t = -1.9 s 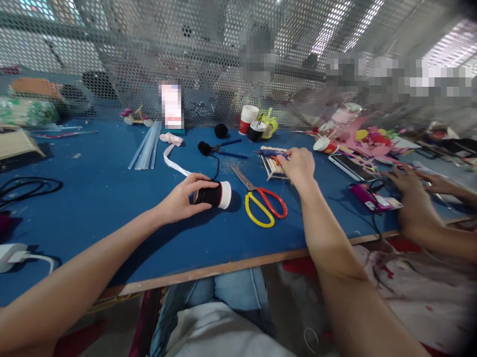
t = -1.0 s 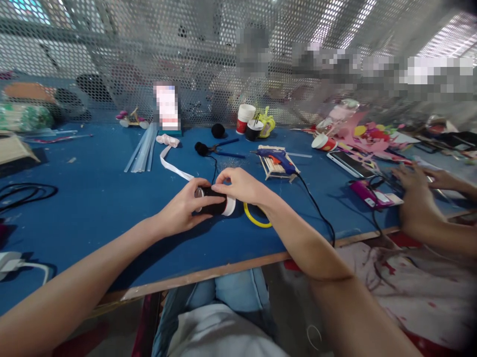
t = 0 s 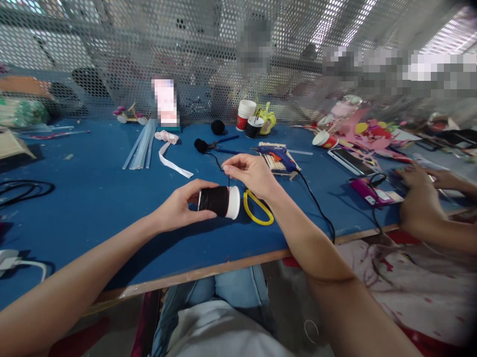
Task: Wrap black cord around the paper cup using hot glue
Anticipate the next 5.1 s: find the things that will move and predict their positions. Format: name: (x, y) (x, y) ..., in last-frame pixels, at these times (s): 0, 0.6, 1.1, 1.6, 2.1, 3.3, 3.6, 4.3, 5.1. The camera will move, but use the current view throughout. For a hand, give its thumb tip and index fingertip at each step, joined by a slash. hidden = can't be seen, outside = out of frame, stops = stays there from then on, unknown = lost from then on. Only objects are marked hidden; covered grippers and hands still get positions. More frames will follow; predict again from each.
paper cup wrapped in black cord: (219, 201) (219, 199) (220, 200) (215, 189) (219, 192) (212, 194) (213, 194) (207, 186) (205, 187)
blue hot glue gun: (279, 154) (279, 154) (279, 154) (279, 154) (279, 154) (275, 152) (283, 142) (253, 167) (251, 177)
left hand: (214, 214)/(218, 187) (212, 215)/(219, 188) (213, 214)/(220, 190) (212, 207)/(210, 173) (217, 202)/(218, 180) (208, 205)/(218, 184) (211, 201)/(217, 183) (205, 193)/(209, 175) (205, 192)/(208, 175)
right hand: (223, 168)/(224, 167) (220, 175)/(219, 172) (219, 175)/(219, 170) (227, 195)/(219, 172) (231, 169)/(218, 174) (277, 162)/(280, 162) (280, 154)/(287, 144) (246, 181)/(252, 189) (245, 189)/(270, 195)

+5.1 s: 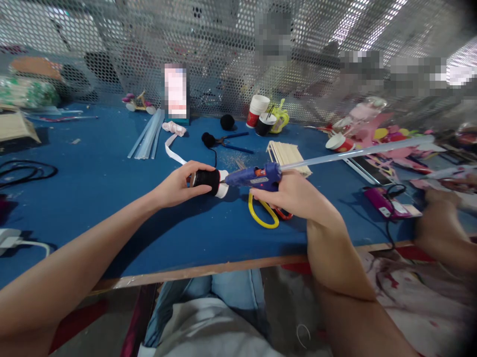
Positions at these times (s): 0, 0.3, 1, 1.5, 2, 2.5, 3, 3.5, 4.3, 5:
paper cup wrapped in black cord: (209, 182) (209, 181) (210, 182) (209, 182) (212, 185) (213, 187) (213, 187) (213, 185) (219, 190) (220, 193)
blue hot glue gun: (259, 177) (257, 180) (259, 179) (258, 180) (259, 173) (258, 171) (260, 172) (298, 139) (292, 156) (292, 156)
left hand: (210, 189)/(213, 171) (210, 187)/(213, 170) (210, 188)/(213, 170) (210, 189)/(213, 171) (210, 195)/(216, 173) (209, 196)/(216, 175) (210, 197)/(217, 176) (211, 194)/(215, 173) (214, 201)/(223, 179) (217, 204)/(222, 173)
right hand: (252, 189)/(279, 198) (251, 193)/(276, 200) (253, 192)/(274, 198) (253, 193)/(271, 199) (253, 185)/(269, 194) (254, 184)/(271, 195) (254, 185)/(274, 196) (286, 151)/(290, 148) (257, 149)/(252, 162) (234, 160)/(237, 163)

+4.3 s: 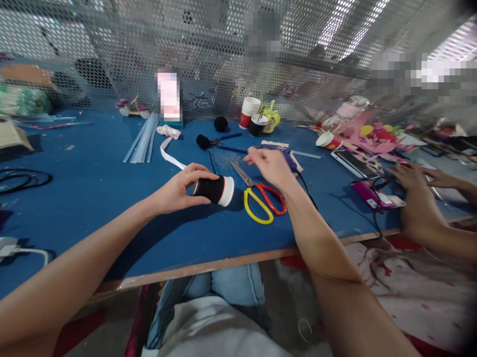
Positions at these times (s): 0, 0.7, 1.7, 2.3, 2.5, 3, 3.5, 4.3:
paper cup wrapped in black cord: (215, 189) (216, 192) (221, 196) (220, 194) (220, 197) (223, 196) (223, 195) (224, 191)
left hand: (210, 201)/(218, 179) (214, 202)/(217, 173) (215, 211)/(223, 182) (216, 211)/(220, 182) (216, 213)/(220, 185) (216, 213)/(222, 183) (217, 211)/(224, 185) (216, 205)/(222, 185)
right hand: (249, 149)/(246, 162) (227, 160)/(231, 163) (221, 169)/(229, 173) (228, 156)/(236, 164) (226, 154)/(235, 162) (222, 165)/(231, 172) (220, 171)/(231, 175) (230, 159)/(235, 168)

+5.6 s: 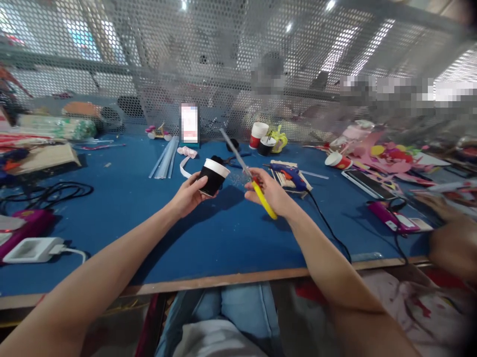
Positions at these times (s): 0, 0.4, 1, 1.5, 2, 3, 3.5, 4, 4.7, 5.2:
paper cup wrapped in black cord: (213, 178) (212, 180) (211, 179) (211, 180) (211, 179) (211, 181) (213, 186) (211, 183) (211, 186) (211, 187)
scissors with red and yellow handles: (250, 176) (246, 187) (246, 190) (246, 188) (246, 191) stops
left hand: (209, 178)/(211, 175) (210, 180)/(211, 175) (209, 179)/(210, 174) (209, 177)/(213, 178) (213, 181)/(212, 176) (210, 180)/(212, 176) (211, 180)/(216, 182) (206, 176)/(214, 183) (210, 181)/(214, 181) (210, 182)/(218, 185)
right hand: (242, 194)/(244, 173) (236, 206)/(245, 183) (237, 201)/(243, 186) (237, 203)/(245, 186) (237, 201)/(245, 191) (235, 203)/(245, 193) (233, 207)/(243, 190) (234, 202)/(243, 195) (235, 204)/(245, 196) (234, 209)/(243, 192)

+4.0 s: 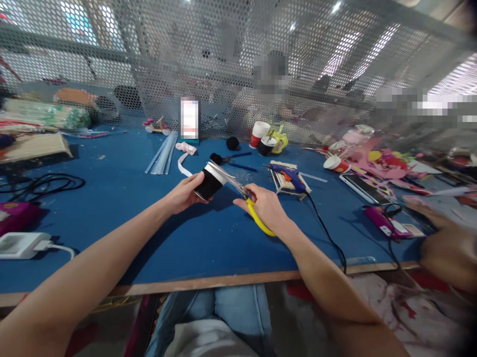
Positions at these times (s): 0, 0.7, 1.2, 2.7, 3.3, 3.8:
left hand: (206, 174)/(214, 181) (210, 180)/(214, 179) (210, 180)/(218, 184) (204, 173)/(216, 184) (214, 185)/(217, 180) (210, 183)/(218, 184)

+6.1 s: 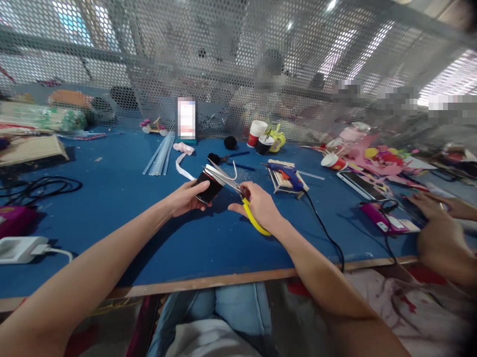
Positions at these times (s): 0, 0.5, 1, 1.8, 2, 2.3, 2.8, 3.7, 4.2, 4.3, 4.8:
paper cup wrapped in black cord: (209, 185) (206, 185) (208, 186) (208, 188) (207, 186) (205, 188) (219, 172) (210, 183) stops
small ball of black cord with loose strand: (214, 159) (214, 159) (214, 159) (214, 159) (214, 159) (214, 159) (192, 165) stops
left hand: (210, 183)/(215, 187) (199, 174)/(215, 187) (209, 184)/(215, 185) (213, 186)/(215, 187) (209, 184)/(209, 169) (198, 167)/(210, 167) (212, 191)/(207, 176) (214, 184)/(213, 178) (208, 177)/(214, 182) (211, 180)/(215, 182) (208, 177)/(213, 181)
right hand: (229, 206)/(239, 189) (229, 204)/(240, 194) (230, 204)/(240, 194) (229, 206)/(239, 194) (231, 204)/(240, 195) (230, 206)/(239, 195) (236, 195)/(247, 186) (229, 204)/(240, 191) (229, 205)/(240, 193) (228, 207)/(240, 190) (230, 202)/(242, 195)

